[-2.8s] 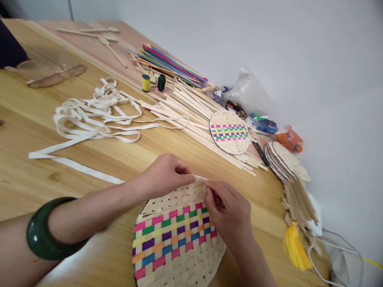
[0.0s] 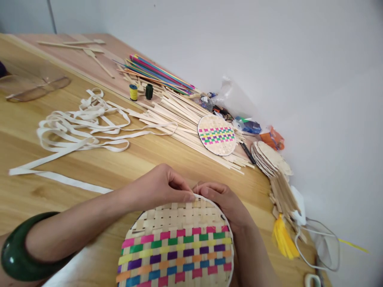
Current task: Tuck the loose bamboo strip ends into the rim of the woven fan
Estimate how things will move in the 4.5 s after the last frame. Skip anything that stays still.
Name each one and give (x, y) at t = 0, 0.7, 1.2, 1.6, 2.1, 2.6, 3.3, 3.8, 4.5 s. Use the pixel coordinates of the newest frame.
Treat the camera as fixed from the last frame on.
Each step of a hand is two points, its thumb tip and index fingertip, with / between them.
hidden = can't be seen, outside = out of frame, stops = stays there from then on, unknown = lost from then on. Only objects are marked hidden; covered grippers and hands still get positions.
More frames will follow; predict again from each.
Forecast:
round woven bamboo fan with colorful stripes: (177, 254) (181, 253) (176, 249) (176, 238) (177, 236) (172, 234) (175, 245) (177, 257) (183, 251)
left hand: (197, 201)/(193, 204) (199, 195)/(191, 199) (195, 194)/(192, 196) (193, 172)/(194, 181) (192, 179)/(189, 183) (190, 181)/(186, 184) (193, 186)/(192, 189) (193, 190)/(193, 193) (195, 188)/(192, 189)
right hand: (199, 190)/(195, 196) (227, 168)/(227, 172) (225, 171)/(224, 175) (199, 191)/(198, 196) (200, 188)/(198, 193) (198, 186)/(196, 190) (198, 189)/(195, 190) (198, 190)/(196, 195) (197, 189)/(199, 191)

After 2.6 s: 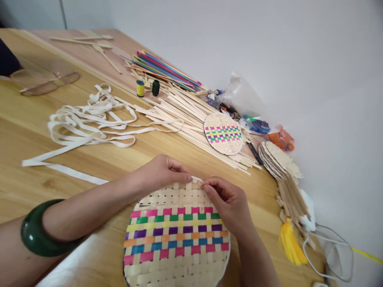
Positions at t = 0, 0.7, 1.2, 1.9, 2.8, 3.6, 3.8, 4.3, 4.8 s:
round woven bamboo fan with colorful stripes: (177, 233) (180, 244) (182, 256) (188, 251) (174, 240) (176, 234) stops
left hand: (196, 179)/(192, 182) (199, 185)/(198, 188) (199, 189)/(199, 192) (202, 187)/(198, 188) (193, 189)/(190, 193) (193, 182)/(190, 185) (195, 175)/(194, 178) (196, 179)/(194, 182) (196, 177)/(193, 181)
right hand: (204, 186)/(202, 190) (204, 188)/(201, 189) (204, 190)/(202, 195) (204, 188)/(205, 190) (218, 195)/(214, 196) (211, 184)/(207, 188) (204, 189)/(201, 196) stops

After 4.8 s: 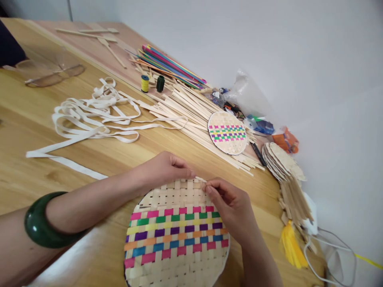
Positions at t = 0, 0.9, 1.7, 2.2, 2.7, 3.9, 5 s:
round woven bamboo fan with colorful stripes: (178, 233) (178, 231) (176, 226) (175, 231) (175, 233) (170, 243) (175, 236)
left hand: (200, 175)/(196, 180) (197, 177)/(193, 181) (192, 177)/(190, 182) (194, 180)/(191, 186) (193, 181)/(191, 187) (190, 186)/(190, 195) (192, 180)/(188, 188)

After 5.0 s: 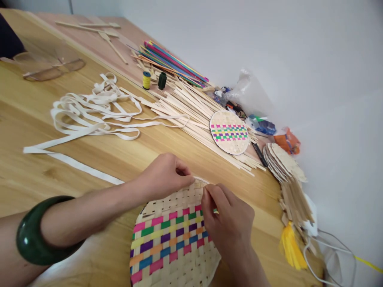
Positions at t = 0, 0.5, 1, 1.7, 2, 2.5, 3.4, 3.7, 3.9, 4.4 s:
round woven bamboo fan with colorful stripes: (176, 237) (179, 242) (185, 228) (172, 263) (173, 257) (179, 259) (182, 235) (183, 236) (185, 235) (182, 232)
left hand: (193, 180)/(190, 188) (197, 183)/(194, 191) (200, 176)/(197, 182) (203, 206)/(201, 214) (203, 200)/(199, 205) (206, 198)/(203, 203) (203, 177)/(200, 183) (201, 173)/(197, 181) (201, 177)/(196, 180) (199, 178)/(195, 181)
right hand: (209, 190)/(205, 197) (203, 185)/(201, 191) (254, 198)/(253, 182) (203, 198)/(206, 207) (202, 191)/(205, 198) (240, 169)/(236, 171) (208, 196)/(207, 201) (208, 196)/(206, 201) stops

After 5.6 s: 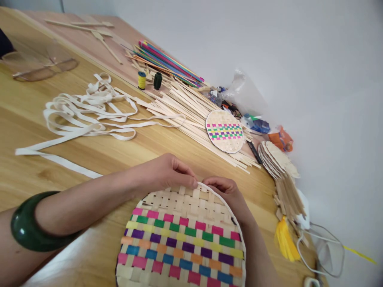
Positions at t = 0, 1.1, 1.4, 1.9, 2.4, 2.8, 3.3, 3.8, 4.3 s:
round woven bamboo fan with colorful stripes: (181, 246) (186, 250) (190, 248) (177, 239) (172, 237) (174, 226) (177, 228) (175, 230) (175, 235)
left hand: (203, 185)/(200, 187) (203, 186)/(198, 188) (200, 191)/(197, 189) (198, 187)/(194, 188) (192, 185)/(188, 189) (189, 176)/(187, 179) (194, 177)/(190, 180) (194, 179)/(190, 184) (192, 181)/(189, 188)
right hand: (203, 186)/(200, 189) (201, 185)/(201, 187) (200, 191)/(202, 189) (207, 183)/(202, 180) (216, 190)/(213, 191) (318, 218)/(318, 225) (209, 181)/(200, 180) (206, 183)/(198, 182) (200, 184)/(197, 189)

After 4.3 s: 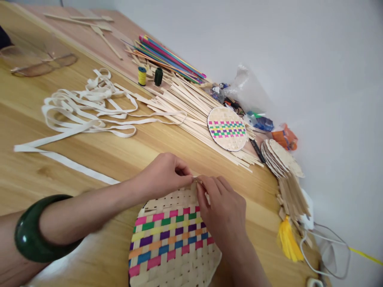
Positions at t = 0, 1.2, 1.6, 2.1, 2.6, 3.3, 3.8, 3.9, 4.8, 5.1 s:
round woven bamboo fan with colorful stripes: (176, 234) (173, 253) (177, 244) (182, 238) (183, 239) (180, 230) (181, 231) (179, 231) (179, 222) (181, 223)
left hand: (193, 179)/(190, 187) (207, 198)/(199, 203) (205, 186)/(198, 191) (204, 180)/(199, 184) (204, 180)/(201, 184) (202, 167)/(200, 176) (202, 169)/(197, 178) (200, 172)/(194, 177) (197, 176)/(192, 177) (197, 176)/(193, 179)
right hand: (202, 183)/(198, 188) (216, 172)/(217, 179) (241, 164)/(244, 169) (209, 176)/(206, 177) (207, 184)/(203, 183) (208, 186)/(206, 189) (206, 186)/(203, 188) (205, 185)/(201, 188) (203, 183)/(197, 185) (216, 170)/(212, 173)

